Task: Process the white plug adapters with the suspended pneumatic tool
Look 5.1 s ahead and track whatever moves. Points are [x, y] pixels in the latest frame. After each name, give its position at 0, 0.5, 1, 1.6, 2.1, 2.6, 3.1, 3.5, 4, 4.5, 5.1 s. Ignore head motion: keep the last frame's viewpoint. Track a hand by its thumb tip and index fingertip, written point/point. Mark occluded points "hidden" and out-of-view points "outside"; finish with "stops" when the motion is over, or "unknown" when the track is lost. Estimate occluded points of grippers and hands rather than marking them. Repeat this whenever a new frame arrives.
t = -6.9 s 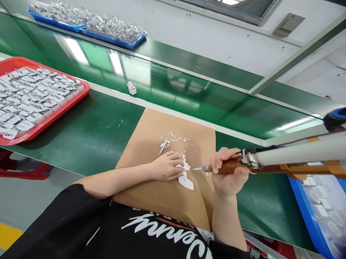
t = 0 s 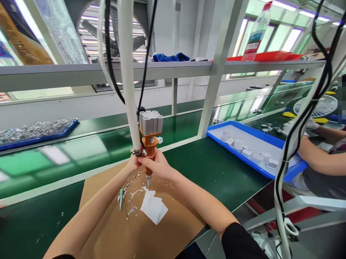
orange pneumatic dispensing tool: [150, 147] [168, 151] [156, 149] [141, 149] [141, 151] stops
white plug adapter: hidden hidden [137, 174] [142, 182] [140, 182] [141, 185] [141, 186] stops
right hand: [137, 159]/[137, 157] [153, 164]/[150, 160] [142, 164]/[144, 162] [137, 158]/[135, 150] [138, 159]/[138, 157] [138, 158]/[140, 151] [137, 160]/[140, 152] [135, 159]/[138, 155] [134, 160]/[139, 152] [136, 161]/[138, 153] [136, 161]/[138, 155]

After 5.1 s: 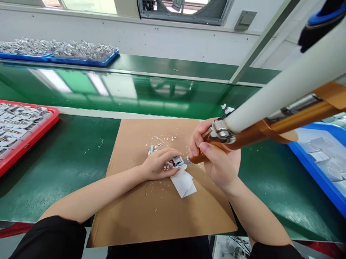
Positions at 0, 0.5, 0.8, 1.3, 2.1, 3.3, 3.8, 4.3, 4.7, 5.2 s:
orange pneumatic dispensing tool: [234, 140] [231, 140] [232, 139] [231, 139] [233, 139] [228, 130] [235, 134] [237, 129] [229, 122] [229, 128]
white plug adapter: [175, 162] [174, 162] [174, 161] [175, 161] [175, 161] [172, 150] [158, 106] [144, 106] stops
white plug adapter: [229, 109] [229, 109] [229, 109] [229, 109] [229, 109] [229, 109] [229, 109] [188, 114] [192, 162] [169, 151]
left hand: [178, 168]/[182, 157] [176, 167]/[182, 156] [177, 165]/[180, 155] [176, 166]/[180, 157] [176, 167]/[179, 157] [171, 152]/[173, 143] [157, 106]/[154, 102] [165, 109]/[165, 103] [173, 136]/[171, 127] [174, 155]/[173, 147]
right hand: [197, 141]/[203, 133] [198, 140]/[204, 137] [199, 139]/[203, 142] [199, 139]/[206, 147] [199, 139]/[201, 143] [198, 133]/[198, 138] [210, 137]/[213, 137] [208, 136]/[210, 138] [201, 128]/[204, 130] [196, 133]/[198, 132]

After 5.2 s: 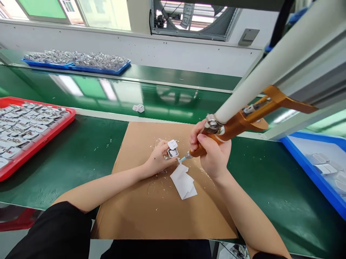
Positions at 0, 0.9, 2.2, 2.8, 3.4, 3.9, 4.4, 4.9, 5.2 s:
orange pneumatic dispensing tool: [226, 129] [233, 135] [233, 139] [234, 140] [235, 139] [235, 138] [234, 139] [233, 139] [231, 135]
white plug adapter: [172, 150] [175, 153] [172, 160] [174, 159] [173, 158] [175, 157] [176, 157] [178, 157] [174, 150]
left hand: [176, 158]/[176, 150] [180, 165]/[179, 157] [182, 172]/[177, 160] [182, 172]/[178, 159] [179, 170]/[177, 159] [180, 170]/[178, 159] [181, 169]/[179, 158] [180, 169]/[179, 158] [173, 154]/[174, 147]
right hand: [198, 134]/[199, 133] [201, 138]/[201, 134] [196, 142]/[204, 143] [198, 141]/[200, 143] [200, 140]/[200, 142] [201, 140]/[202, 141] [200, 140]/[206, 145] [201, 139]/[203, 147] [201, 136]/[202, 141]

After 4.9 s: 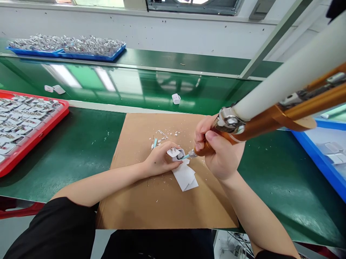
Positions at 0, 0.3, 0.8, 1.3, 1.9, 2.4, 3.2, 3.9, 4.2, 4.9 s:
orange pneumatic dispensing tool: [243, 130] [241, 126] [239, 121] [235, 121] [245, 125] [253, 130] [244, 137] [246, 136] [245, 138] [245, 131]
white plug adapter: [177, 153] [172, 144] [157, 98] [137, 99] [36, 100] stops
white plug adapter: [176, 99] [176, 99] [176, 99] [176, 100] [190, 165] [185, 165] [176, 167] [175, 168] [175, 167] [176, 163]
left hand: [181, 161]/[180, 150] [173, 147]/[174, 139] [158, 101]/[155, 96] [160, 99]/[162, 100] [173, 156]/[186, 155] [186, 164]/[189, 155] [185, 164]/[188, 155] [186, 167]/[187, 155] [185, 165]/[186, 154] [180, 161]/[183, 151]
right hand: [205, 131]/[206, 140] [205, 127]/[205, 132] [204, 125]/[205, 129] [203, 129]/[205, 138] [206, 127]/[208, 133] [206, 133]/[205, 138] [204, 134]/[207, 139] [204, 134]/[211, 148] [204, 133]/[208, 144] [206, 127]/[210, 139]

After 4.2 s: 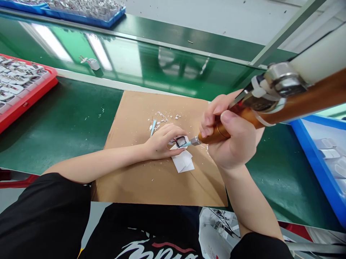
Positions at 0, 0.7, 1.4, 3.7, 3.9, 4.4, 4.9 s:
orange pneumatic dispensing tool: [276, 108] [273, 103] [272, 101] [248, 91] [263, 92] [279, 93] [275, 100]
white plug adapter: [181, 142] [182, 137] [183, 137] [169, 75] stops
white plug adapter: hidden hidden hidden hidden [175, 124] [176, 128] [177, 136]
right hand: [220, 104]/[221, 119] [221, 100]/[224, 115] [229, 90]/[222, 116] [217, 102]/[216, 107] [220, 97]/[219, 106] [221, 101]/[216, 112] [224, 96]/[212, 113]

